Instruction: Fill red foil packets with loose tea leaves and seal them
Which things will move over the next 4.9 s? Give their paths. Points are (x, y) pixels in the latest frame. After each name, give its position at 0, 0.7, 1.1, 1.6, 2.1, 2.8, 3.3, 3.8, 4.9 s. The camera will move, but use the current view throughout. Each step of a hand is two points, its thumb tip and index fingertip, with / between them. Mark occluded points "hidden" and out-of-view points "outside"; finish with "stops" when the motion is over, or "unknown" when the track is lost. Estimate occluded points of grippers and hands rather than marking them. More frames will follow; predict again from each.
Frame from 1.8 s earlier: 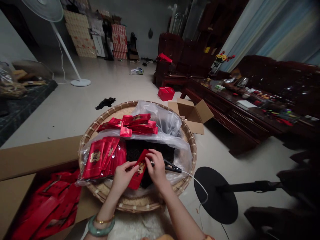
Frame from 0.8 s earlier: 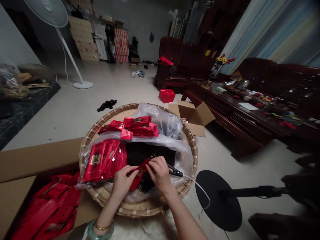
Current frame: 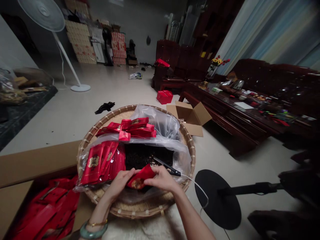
red foil packet: (141, 178) (142, 176) (143, 179) (145, 176) (145, 178) (140, 169) (129, 163) (125, 164) (131, 177)
left hand: (138, 169)/(143, 177) (139, 174)/(139, 174) (139, 173)/(141, 176) (143, 183)/(146, 167) (140, 182)/(145, 167) (138, 174)/(139, 161) (134, 164)/(126, 156) (131, 163)/(118, 152) (128, 170)/(126, 173)
right hand: (142, 182)/(141, 180) (147, 180)/(140, 179) (143, 181)/(142, 185) (146, 173)/(140, 179) (147, 170)/(141, 182) (150, 163)/(145, 165) (146, 190)/(141, 167) (130, 186)/(131, 160) (151, 153)/(145, 155)

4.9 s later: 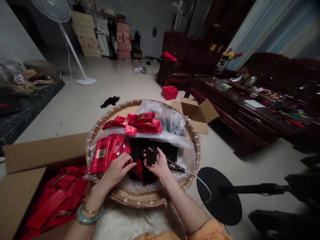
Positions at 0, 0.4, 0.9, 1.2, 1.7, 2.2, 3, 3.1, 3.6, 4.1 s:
red foil packet: (137, 169) (137, 169) (142, 161) (140, 164) (141, 170) (142, 171) (142, 172) stops
handful of dark tea leaves: (150, 157) (152, 155) (157, 147) (157, 148) (148, 151) (146, 153) (144, 160) hidden hidden hidden
left hand: (135, 163)/(132, 165) (138, 161)/(134, 166) (143, 155)/(145, 153) (140, 157)/(141, 157) (143, 163)/(143, 165) (142, 164)/(144, 164) (141, 166)/(143, 166) stops
right hand: (156, 148)/(150, 149) (158, 146)/(153, 145) (162, 138)/(159, 138) (160, 140)/(159, 140) (155, 141)/(150, 141) (152, 143)/(144, 145) (149, 166)/(139, 152) (148, 165)/(140, 149) (144, 168)/(139, 157) (145, 170)/(142, 169)

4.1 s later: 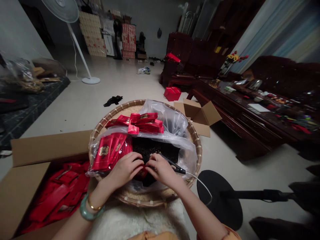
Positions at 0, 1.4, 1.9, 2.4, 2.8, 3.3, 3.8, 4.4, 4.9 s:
red foil packet: (143, 173) (145, 173) (148, 175) (146, 180) (146, 178) (146, 175) (146, 174) (146, 174) (143, 175)
left hand: (141, 165)/(144, 165) (144, 170)/(146, 167) (143, 175)/(148, 172) (143, 183)/(141, 184) (142, 182)/(139, 183) (141, 175)/(141, 176) (141, 174)/(141, 175) (142, 175)/(141, 174) (142, 175)/(144, 163)
right hand: (146, 169)/(144, 168) (146, 175)/(149, 173) (152, 174)/(150, 173) (151, 183)/(145, 177) (155, 166)/(150, 158) (151, 162)/(149, 161) (148, 168)/(143, 166) (150, 169)/(147, 169) (147, 175)/(145, 175)

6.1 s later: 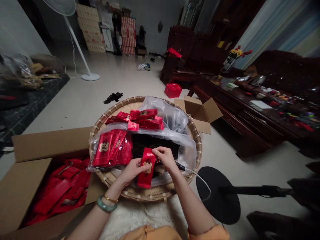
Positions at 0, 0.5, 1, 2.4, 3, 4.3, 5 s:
red foil packet: (146, 167) (147, 169) (145, 165) (143, 167) (146, 167) (164, 154) (150, 161)
left hand: (151, 167)/(151, 163) (154, 176)/(152, 168) (150, 173)/(148, 166) (144, 157)/(151, 154) (145, 172)/(144, 170) (150, 153)/(152, 153) (140, 152)/(142, 154)
right hand: (152, 149)/(151, 153) (144, 153)/(149, 158) (150, 156)/(151, 153) (148, 169)/(148, 168) (147, 171)/(148, 170) (170, 154)/(162, 146) (141, 174)/(147, 153)

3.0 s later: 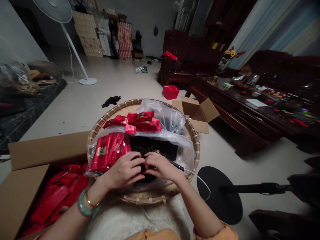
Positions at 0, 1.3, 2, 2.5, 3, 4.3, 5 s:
red foil packet: (144, 169) (162, 156) (148, 163) (160, 159) (166, 155) (139, 160) (138, 166)
handful of dark tea leaves: hidden hidden hidden (140, 163) (140, 165) hidden (134, 154)
left hand: (143, 175)/(142, 173) (147, 155)/(150, 155) (138, 154)/(140, 156) (138, 156)/(140, 152) (140, 155)/(141, 155) (134, 154)/(136, 155) (135, 139)/(137, 145)
right hand: (145, 173)/(146, 172) (168, 155)/(160, 148) (139, 176)/(144, 155) (159, 166)/(157, 150) (174, 156)/(163, 146) (142, 168)/(139, 156) (140, 164)/(137, 162)

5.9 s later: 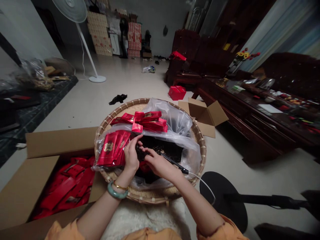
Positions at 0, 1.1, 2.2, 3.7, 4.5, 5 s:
red foil packet: (144, 166) (143, 162) (144, 162) (150, 164) (145, 165) (145, 174)
left hand: (137, 138)/(142, 136) (132, 135)/(138, 128) (145, 161)/(142, 154) (148, 167)/(150, 169) (150, 169)/(148, 164) (153, 183)/(151, 176)
right hand: (148, 163)/(144, 163) (147, 158)/(144, 159) (150, 161)/(148, 161) (152, 168)/(154, 168) (153, 168)/(152, 169) (151, 182)/(148, 181)

